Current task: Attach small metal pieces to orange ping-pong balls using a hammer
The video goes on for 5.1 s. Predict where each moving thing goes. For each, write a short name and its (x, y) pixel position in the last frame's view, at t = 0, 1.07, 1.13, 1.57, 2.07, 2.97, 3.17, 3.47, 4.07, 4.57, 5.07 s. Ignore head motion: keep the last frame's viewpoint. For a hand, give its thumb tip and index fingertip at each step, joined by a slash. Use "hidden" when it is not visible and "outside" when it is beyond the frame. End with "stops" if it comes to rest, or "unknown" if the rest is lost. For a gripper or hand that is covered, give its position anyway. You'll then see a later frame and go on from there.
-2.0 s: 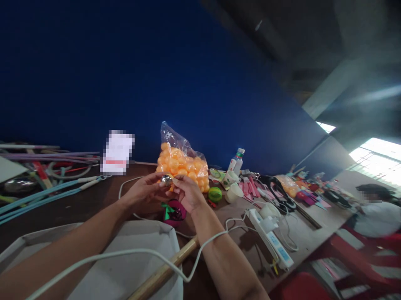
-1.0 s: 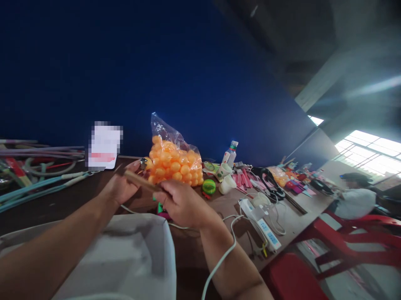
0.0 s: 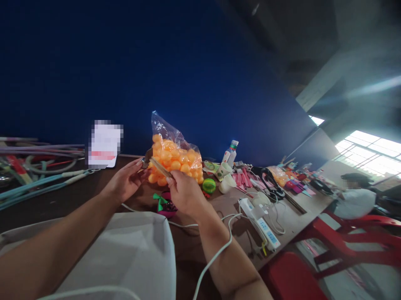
wooden-handled hammer: (160, 169) (148, 178) (144, 203) (132, 273) (144, 250) stops
right hand: (170, 179)/(169, 181) (162, 192)/(158, 187) (158, 207)/(152, 200) (137, 281)/(127, 278) (150, 215)/(152, 217) (172, 199)/(172, 201) (172, 200)/(170, 202) (170, 202)/(168, 203) (171, 201)/(168, 199) (173, 202)/(171, 203) (170, 199)/(166, 198)

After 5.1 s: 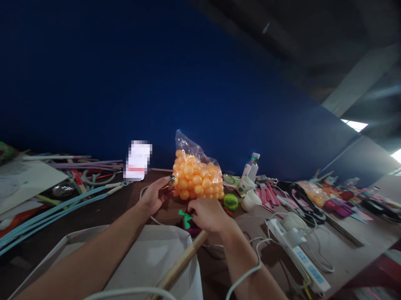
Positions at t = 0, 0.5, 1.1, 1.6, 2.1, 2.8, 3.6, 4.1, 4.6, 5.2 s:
right hand: (194, 215)/(189, 214) (185, 198)/(183, 195) (181, 197)/(180, 194) (188, 192)/(186, 191) (199, 186)/(197, 186) (205, 183)/(205, 179) (209, 182)/(206, 180) (205, 180)/(204, 176) (204, 180)/(203, 178) (196, 182)/(195, 183)

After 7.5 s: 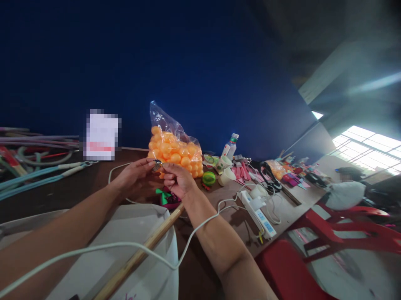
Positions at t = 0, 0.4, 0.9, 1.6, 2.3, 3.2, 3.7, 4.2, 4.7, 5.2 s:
wooden-handled hammer: (138, 257) (138, 257) (138, 257) (138, 257) (138, 257) (138, 257) (125, 242) (155, 165) (159, 158) (158, 159)
small shiny metal ball piece: (158, 163) (157, 162) (157, 162) (158, 163) (158, 164) (150, 159) (145, 156) stops
left hand: (156, 165)/(159, 163) (155, 164)/(158, 162) (155, 163)/(158, 162) (156, 164)/(159, 163) (156, 167)/(159, 165) (147, 160)/(150, 158) (141, 157)/(143, 154) stops
right hand: (164, 165)/(164, 166) (163, 166)/(165, 167) (163, 166)/(165, 168) (162, 166)/(165, 167) (161, 166)/(163, 162) (146, 248)/(140, 233) (140, 242)/(141, 234) (167, 175)/(167, 182) (169, 170)/(167, 172) (170, 170)/(168, 173)

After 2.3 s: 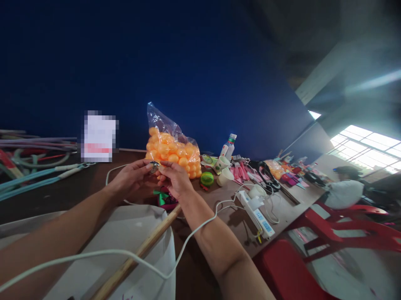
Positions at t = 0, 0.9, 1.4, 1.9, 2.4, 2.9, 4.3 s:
wooden-handled hammer: (135, 257) (135, 257) (121, 243) (151, 166) (156, 160) stops
small shiny metal ball piece: (155, 165) (147, 160) (142, 157) (142, 160) (139, 158) stops
left hand: (154, 168)/(156, 166) (144, 161)/(147, 159) (138, 158)/(140, 156) stops
right hand: (158, 167)/(161, 163) (142, 248)/(137, 234) (136, 243)/(138, 235) (164, 175)/(164, 183) (166, 171)/(164, 173) stops

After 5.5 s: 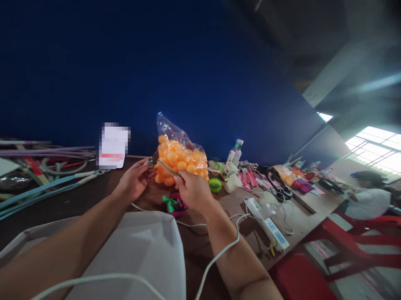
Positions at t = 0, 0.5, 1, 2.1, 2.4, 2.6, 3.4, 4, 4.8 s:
wooden-handled hammer: (166, 167) (169, 165) (168, 167) (141, 264) (147, 264) stops
right hand: (177, 177)/(175, 179) (177, 176)/(175, 177) (177, 176)/(176, 179) (152, 257)/(150, 251) (175, 190)/(177, 193) (181, 193)/(179, 196) (177, 200)/(176, 202) (178, 198)/(174, 199) (167, 180)/(167, 178)

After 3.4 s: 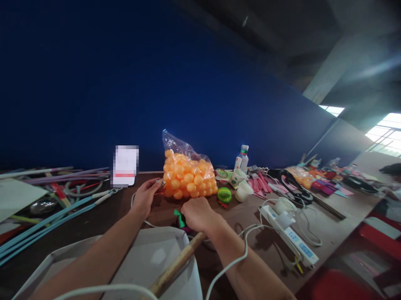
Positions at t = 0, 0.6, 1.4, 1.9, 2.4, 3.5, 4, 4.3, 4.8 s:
left hand: (162, 181)/(160, 180) (157, 179)/(158, 178) (160, 180)/(165, 177) (162, 182)/(167, 176) (161, 182)/(164, 180) (163, 183)/(170, 183) stops
right hand: (187, 215)/(186, 216) (188, 212)/(184, 213) (175, 195)/(175, 193) (175, 193)/(173, 192) (176, 191)/(176, 188) (178, 188)/(177, 191) (181, 185)/(182, 186) (179, 185)/(178, 191) (175, 190)/(174, 189)

